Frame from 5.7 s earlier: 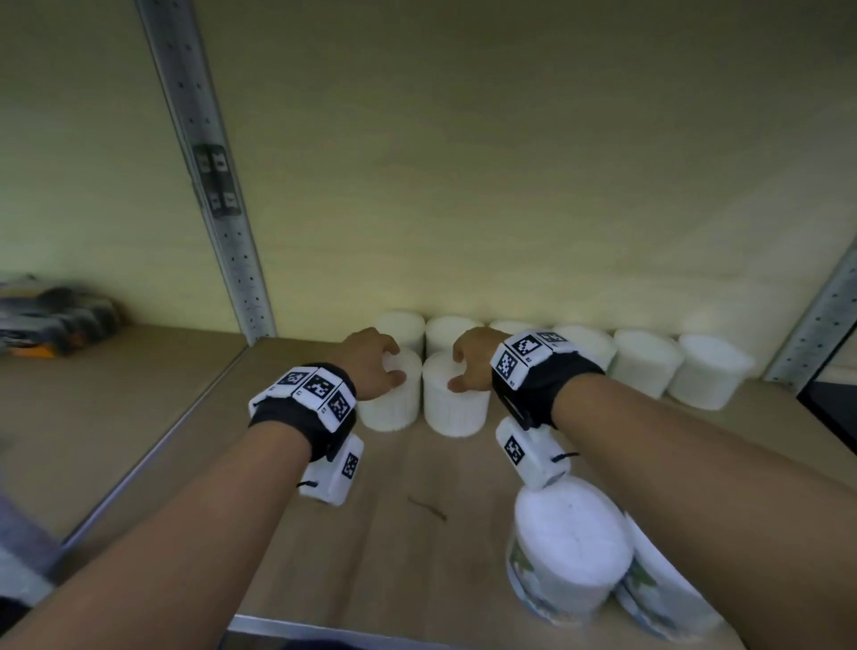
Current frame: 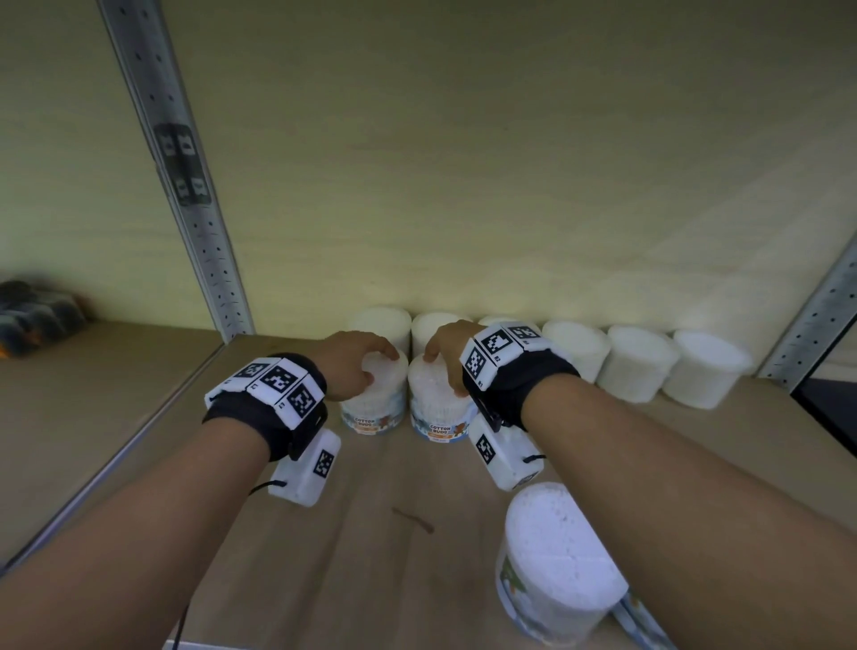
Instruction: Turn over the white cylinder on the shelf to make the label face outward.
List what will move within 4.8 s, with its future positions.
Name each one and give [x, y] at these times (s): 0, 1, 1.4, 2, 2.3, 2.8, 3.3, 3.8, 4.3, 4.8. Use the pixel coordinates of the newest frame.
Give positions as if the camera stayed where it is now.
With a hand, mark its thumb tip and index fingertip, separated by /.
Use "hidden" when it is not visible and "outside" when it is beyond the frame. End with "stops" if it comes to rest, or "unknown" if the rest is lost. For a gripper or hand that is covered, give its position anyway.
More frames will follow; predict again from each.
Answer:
white cylindrical cotton swab tub: [375, 395] [359, 436] [332, 511] [333, 578] [332, 579] [368, 607] hidden hidden hidden hidden
white cylindrical cotton swab tub: hidden hidden [427, 509] [444, 579] [446, 577] [444, 577] hidden hidden hidden hidden
left hand: [368, 374]/[393, 349] [373, 410]/[369, 384] [348, 480]/[347, 447] [355, 540]/[354, 496] [355, 517]/[364, 483] [603, 370]/[590, 346] [676, 340]/[654, 317] [670, 352]/[645, 329] stops

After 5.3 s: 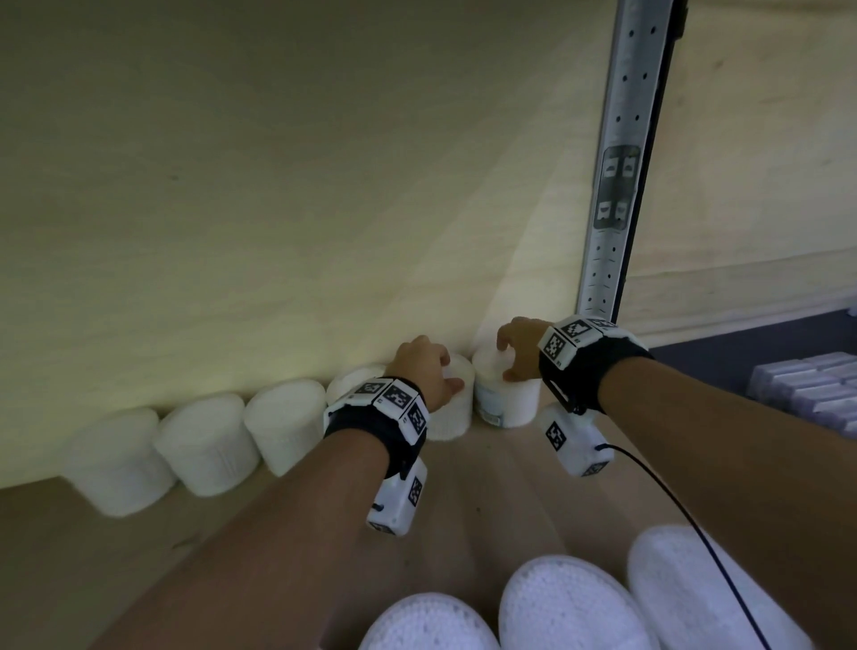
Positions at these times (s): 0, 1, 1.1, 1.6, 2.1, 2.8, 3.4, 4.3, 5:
left hand: [461, 378]/[442, 360] [461, 378]/[443, 361] [461, 378]/[443, 360] [461, 378]/[444, 359] [461, 379]/[443, 361] [439, 373]/[454, 344] [451, 382]/[449, 361] [464, 374]/[438, 358] [441, 382]/[459, 361]
right hand: [501, 376]/[505, 345] [502, 378]/[501, 348] [517, 372]/[497, 349] [483, 374]/[506, 347] [510, 374]/[496, 348] [508, 366]/[496, 342] [508, 364]/[498, 345] [505, 359]/[498, 345] [508, 375]/[495, 354]

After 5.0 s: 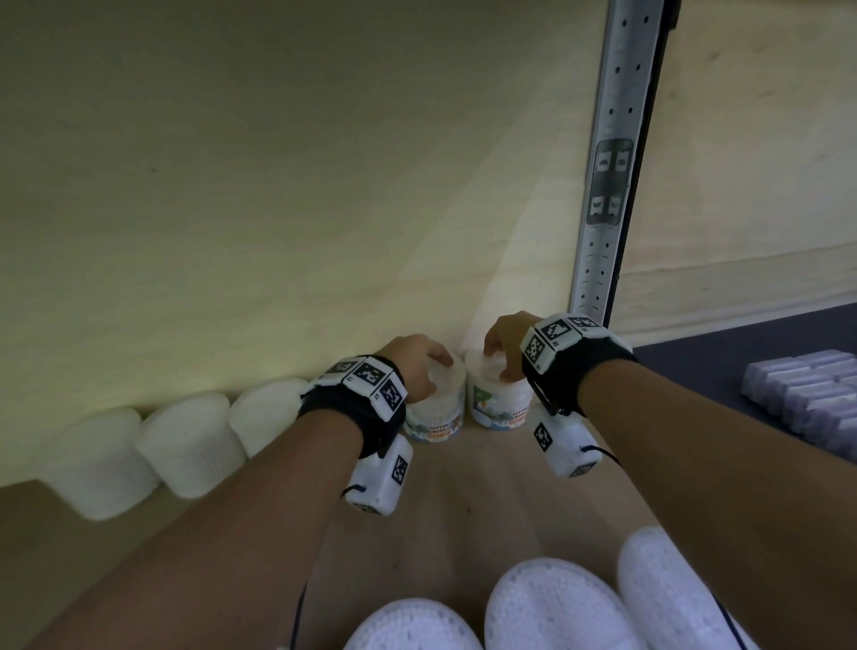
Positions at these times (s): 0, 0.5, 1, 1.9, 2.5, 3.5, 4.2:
white cylindrical cotton swab tub: [498, 393] [520, 421] [574, 484] [601, 502] [589, 521] hidden hidden
white cylindrical cotton swab tub: [435, 401] [448, 437] [480, 507] [495, 525] [479, 536] stops
white cylindrical cotton swab tub: [341, 390] [341, 390] [341, 390] [341, 390] [341, 390] [344, 418] [347, 415]
white cylindrical cotton swab tub: [266, 414] [266, 414] [266, 414] [266, 414] [266, 414] [273, 435] [274, 434]
left hand: [432, 380]/[450, 359] [452, 421]/[468, 387] [496, 502]/[508, 448] [488, 486]/[508, 451] [293, 421]/[297, 389] [288, 409]/[280, 385] [288, 408]/[282, 383]
right hand: [501, 373]/[487, 351] [509, 404]/[517, 385] [574, 474]/[573, 432] [573, 478]/[567, 440] [379, 398]/[389, 377] [336, 409]/[367, 379] [335, 395]/[357, 363]

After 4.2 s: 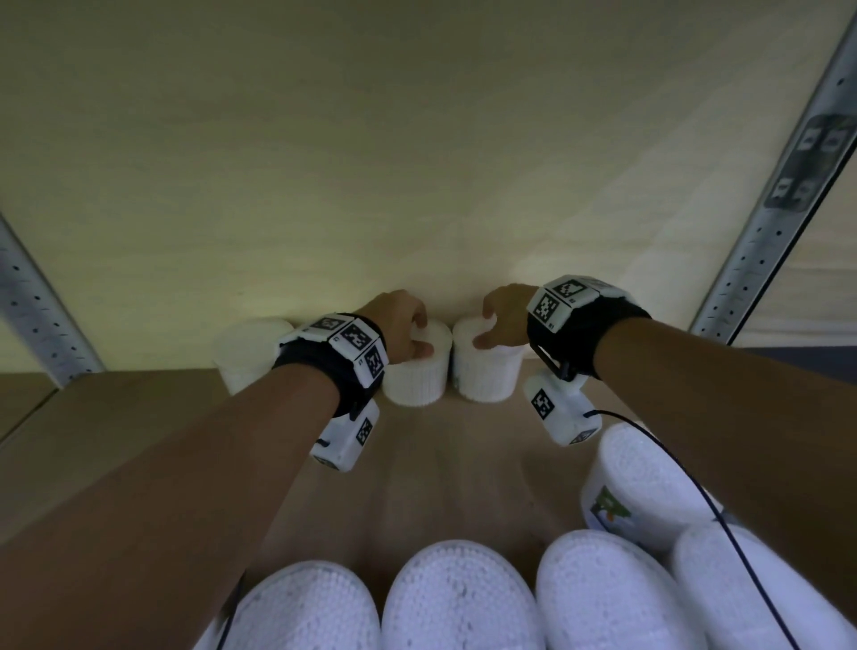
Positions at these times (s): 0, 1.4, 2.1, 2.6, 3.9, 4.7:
right hand: [473, 340]/[487, 314] [460, 346]/[497, 332] [483, 341]/[477, 311] [470, 347]/[479, 315] [491, 343]/[480, 324] [490, 345]/[480, 329]

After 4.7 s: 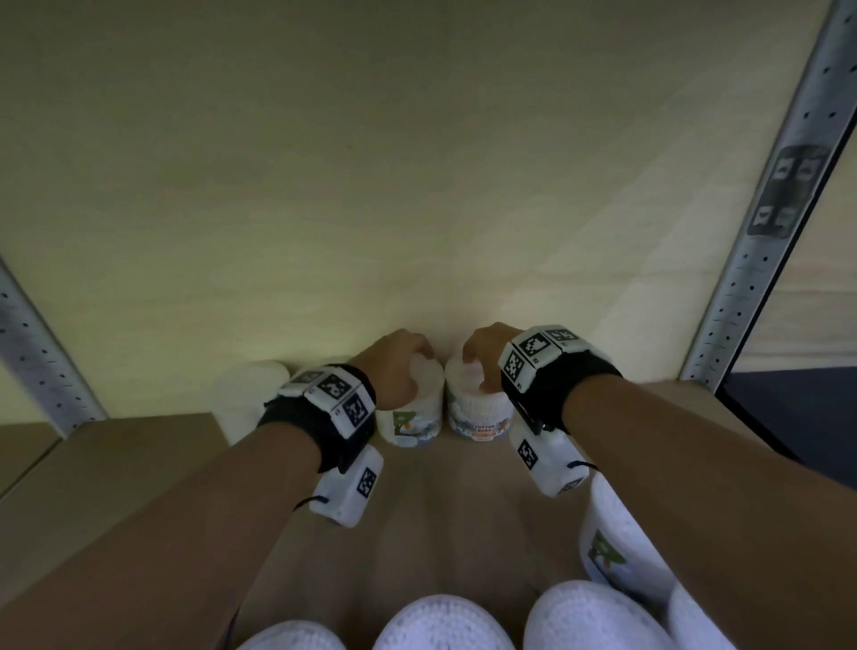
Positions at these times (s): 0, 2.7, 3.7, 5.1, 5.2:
white cylindrical cotton swab tub: [478, 401] [523, 541] [516, 567] stops
white cylindrical cotton swab tub: [411, 406] [425, 532] [426, 545] stops
white cylindrical cotton swab tub: hidden [315, 426] [315, 426] [306, 409] [307, 410]
left hand: [408, 378]/[428, 356] [435, 545]/[460, 480] [323, 461]/[337, 423] [267, 392]/[264, 371] [267, 391]/[264, 370]
right hand: [483, 380]/[474, 364] [540, 528]/[533, 497] [457, 437]/[459, 434] [314, 394]/[324, 359] [318, 394]/[326, 358]

